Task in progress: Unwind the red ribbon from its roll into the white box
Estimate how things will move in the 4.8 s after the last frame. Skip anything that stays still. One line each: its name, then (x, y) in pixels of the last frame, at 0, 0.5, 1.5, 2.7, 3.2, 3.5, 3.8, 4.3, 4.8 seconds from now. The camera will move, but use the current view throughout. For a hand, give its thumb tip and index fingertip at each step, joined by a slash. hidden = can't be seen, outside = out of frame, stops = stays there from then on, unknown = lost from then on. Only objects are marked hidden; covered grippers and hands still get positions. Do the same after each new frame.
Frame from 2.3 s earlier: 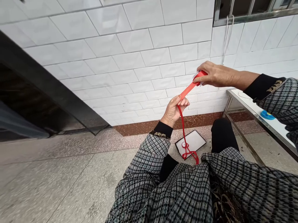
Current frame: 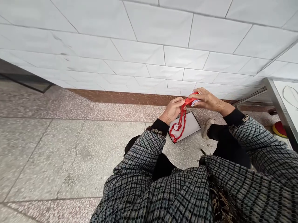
red ribbon roll: (193, 99) (194, 106) (195, 112) (195, 100) (197, 99) (196, 100) (194, 100) (189, 105) (192, 108)
left hand: (188, 99)/(182, 103) (189, 105)/(182, 108) (189, 108)/(180, 112) (191, 103)/(187, 109) (189, 101)/(186, 109) (193, 103)/(190, 114) (193, 103)/(188, 109) (189, 104)/(185, 106) (189, 109)/(187, 109)
right hand: (192, 105)/(186, 100) (191, 112)/(188, 98) (195, 119)/(192, 112) (198, 100)/(194, 98) (201, 99)/(196, 97) (200, 100)/(195, 99) (199, 99)/(193, 100) (193, 107)/(187, 103) (192, 115)/(188, 106)

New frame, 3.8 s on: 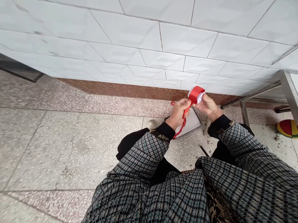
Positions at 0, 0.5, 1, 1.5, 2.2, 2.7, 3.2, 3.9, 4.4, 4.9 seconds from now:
red ribbon roll: (197, 95) (190, 100) (193, 104) (196, 105) (194, 101) (194, 99) (194, 98) (197, 103) (198, 102) (196, 100)
left hand: (194, 97)/(189, 104) (190, 99)/(186, 102) (190, 105)/(187, 104) (188, 104)/(180, 108) (188, 100)/(181, 105) (193, 100)/(185, 108) (194, 103)/(191, 98) (190, 105)/(187, 104) (188, 104)/(184, 107) (193, 104)/(186, 109)
right hand: (202, 94)/(195, 95) (194, 103)/(188, 98) (192, 112)/(189, 101) (195, 111)/(192, 102) (195, 107)/(191, 98) (196, 103)/(191, 96) (199, 98)/(189, 97) (196, 110)/(193, 101) (198, 108)/(196, 100) (202, 103)/(194, 97)

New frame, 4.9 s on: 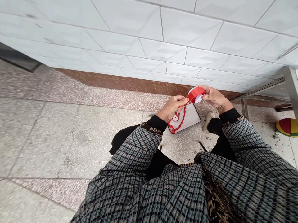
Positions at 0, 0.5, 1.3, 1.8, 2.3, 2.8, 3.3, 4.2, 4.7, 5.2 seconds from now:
red ribbon roll: (197, 95) (194, 94) (196, 98) (198, 95) (196, 96) (196, 96) (190, 99) (197, 95) (196, 93) (195, 92)
left hand: (193, 98)/(186, 104) (193, 97)/(190, 94) (190, 101)/(185, 103) (190, 101)/(183, 105) (193, 101)/(185, 106) (192, 100)/(189, 96) (190, 102)/(185, 102) (190, 100)/(180, 107) (190, 95)/(182, 102) (190, 94)/(182, 101)
right hand: (202, 98)/(194, 92) (199, 97)/(192, 91) (197, 103)/(192, 94) (198, 102)/(196, 90) (200, 100)/(193, 91) (200, 100)/(190, 91) (193, 106)/(186, 94) (198, 103)/(194, 92) (199, 97)/(195, 91) (200, 94)/(195, 92)

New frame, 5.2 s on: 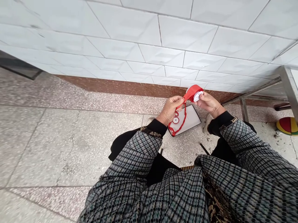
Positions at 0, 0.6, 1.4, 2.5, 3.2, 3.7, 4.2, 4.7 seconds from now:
red ribbon roll: (195, 94) (190, 95) (195, 100) (195, 97) (190, 102) (194, 99) (199, 94) (197, 96)
left hand: (189, 96)/(182, 103) (189, 96)/(186, 96) (189, 102)/(183, 107) (191, 103)/(185, 109) (189, 106)/(186, 104) (190, 104)/(183, 107) (185, 97)/(179, 106) (181, 93)/(177, 100)
right hand: (200, 95)/(195, 94) (194, 97)/(187, 95) (194, 107)/(191, 97) (200, 100)/(192, 94) (193, 106)/(185, 97) (195, 105)/(191, 97) (198, 99)/(194, 90) (198, 100)/(193, 92)

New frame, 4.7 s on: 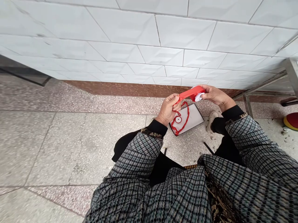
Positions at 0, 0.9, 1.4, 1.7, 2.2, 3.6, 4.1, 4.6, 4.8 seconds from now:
red ribbon roll: (198, 94) (191, 93) (191, 110) (204, 144) (206, 126) (210, 114) (206, 113) stops
left hand: (182, 92)/(178, 99) (188, 94)/(183, 92) (192, 113)/(186, 112) (208, 158)/(195, 143) (205, 128)/(191, 128) (200, 122)/(193, 119) (203, 120)/(193, 113) (204, 119)/(196, 110) (204, 123)/(198, 113)
right hand: (199, 97)/(193, 90) (195, 94)/(190, 92) (194, 111)/(188, 102) (206, 146)/(197, 136) (208, 127)/(201, 118) (217, 121)/(205, 106) (215, 120)/(202, 105) (214, 117)/(202, 106) (213, 116)/(200, 108)

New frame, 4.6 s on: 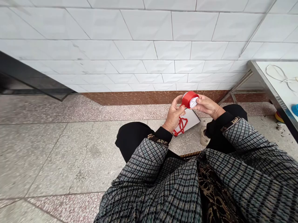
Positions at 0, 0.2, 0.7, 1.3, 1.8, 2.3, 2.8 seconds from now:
red ribbon roll: (190, 100) (189, 100) (189, 110) (190, 104) (189, 105) stops
left hand: (188, 103)/(183, 100) (188, 105)/(185, 102) (190, 115)/(188, 111) (187, 107)/(182, 110) (183, 104)/(179, 106) (183, 105)/(180, 108) (188, 105)/(184, 105)
right hand: (196, 100)/(188, 97) (195, 100)/(187, 99) (192, 115)/(184, 107) (190, 109)/(187, 101) (189, 108)/(186, 100) (189, 106)/(187, 99) (190, 105)/(186, 101)

